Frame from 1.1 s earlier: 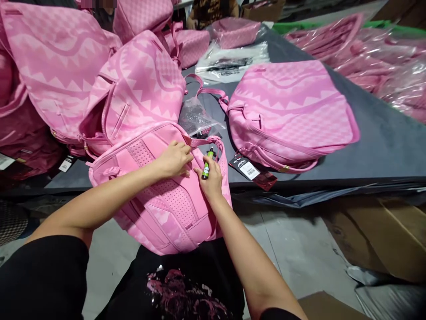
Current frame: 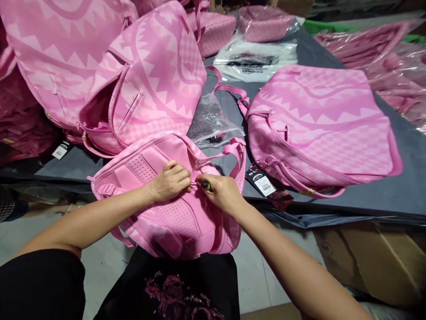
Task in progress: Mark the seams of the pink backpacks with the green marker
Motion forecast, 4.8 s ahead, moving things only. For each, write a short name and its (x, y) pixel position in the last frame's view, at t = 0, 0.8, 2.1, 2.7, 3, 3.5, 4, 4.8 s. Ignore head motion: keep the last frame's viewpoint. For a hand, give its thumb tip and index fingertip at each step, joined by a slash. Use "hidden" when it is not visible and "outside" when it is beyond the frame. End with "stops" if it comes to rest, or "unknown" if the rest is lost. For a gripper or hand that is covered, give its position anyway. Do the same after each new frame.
pink backpack: (170, 197) (158, 191) (156, 194) (161, 189) stops
green marker: (206, 185) (202, 178) (154, 141) (202, 181) (226, 187) (231, 186) (220, 183) (216, 183)
left hand: (196, 187)/(187, 182) (189, 182)/(182, 181) (158, 166)/(150, 139) (189, 183)/(181, 181) (188, 180)/(183, 182) (198, 188)/(194, 183) stops
right hand: (203, 184)/(196, 181) (198, 181)/(196, 184) (167, 144)/(164, 142) (203, 186)/(198, 179) (217, 179)/(216, 182) (212, 178)/(216, 182) (204, 179)/(208, 183) (203, 177)/(206, 181)

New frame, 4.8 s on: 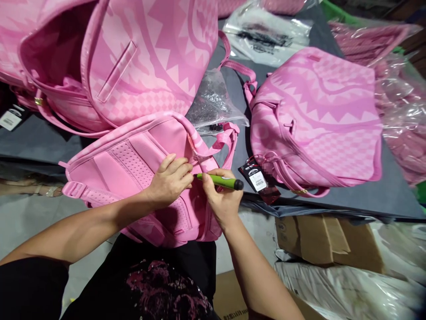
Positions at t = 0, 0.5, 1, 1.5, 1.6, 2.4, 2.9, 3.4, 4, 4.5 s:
pink backpack: (152, 180) (151, 179) (139, 194) (161, 177) (156, 183) (153, 195) (178, 232) (170, 221) (170, 212) (169, 211)
green marker: (220, 180) (221, 179) (213, 183) (224, 175) (229, 191) (198, 203) (178, 211) (178, 193) (176, 193) (173, 195)
left hand: (195, 180)/(190, 177) (195, 179)/(190, 176) (191, 179)/(190, 177) (165, 165)/(167, 165) (162, 170)/(164, 169) (156, 174)/(161, 144) (157, 174)/(163, 143) (159, 177)/(172, 143) (160, 168)/(170, 144) (161, 168)/(171, 145)
right hand: (206, 173)/(208, 177) (206, 171)/(208, 176) (206, 175)/(205, 181) (213, 173)/(212, 181) (216, 189)/(212, 186) unknown

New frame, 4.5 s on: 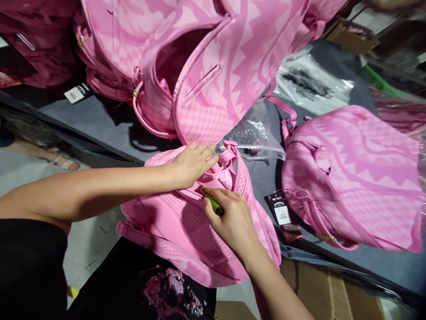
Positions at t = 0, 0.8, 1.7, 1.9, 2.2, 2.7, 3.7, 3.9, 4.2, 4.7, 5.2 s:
pink backpack: (200, 218) (201, 219) (209, 228) (209, 224) (206, 219) (200, 217) (204, 217) (206, 217) stops
green marker: (213, 204) (202, 196) (196, 198) (194, 196) (189, 195) (186, 194) (190, 193) (188, 191) (192, 193) (192, 192) (187, 191)
left hand: (200, 174)/(216, 156) (198, 175)/(215, 156) (171, 171)/(201, 147) (171, 172)/(202, 147) (170, 172)/(203, 147) (169, 168)/(202, 147) stops
right hand: (203, 197)/(197, 189) (200, 196)/(195, 188) (190, 196)/(184, 183) (188, 194)/(181, 181) (181, 190)/(177, 180) (180, 189)/(176, 179) (182, 190)/(177, 179) (182, 189)/(177, 179) (183, 189)/(177, 178) (184, 188)/(177, 179) (179, 188)/(174, 177)

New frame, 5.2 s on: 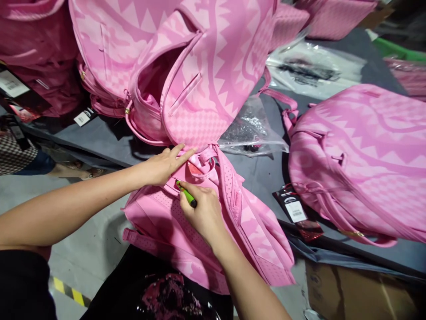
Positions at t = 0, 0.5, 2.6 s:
pink backpack: (208, 222) (201, 224) (188, 224)
green marker: (186, 194) (286, 172) (212, 185)
left hand: (169, 172)/(195, 150) (165, 170)/(196, 149) (160, 188)/(153, 169)
right hand: (178, 191)/(173, 182) (275, 167)/(266, 161) (180, 185)/(178, 189)

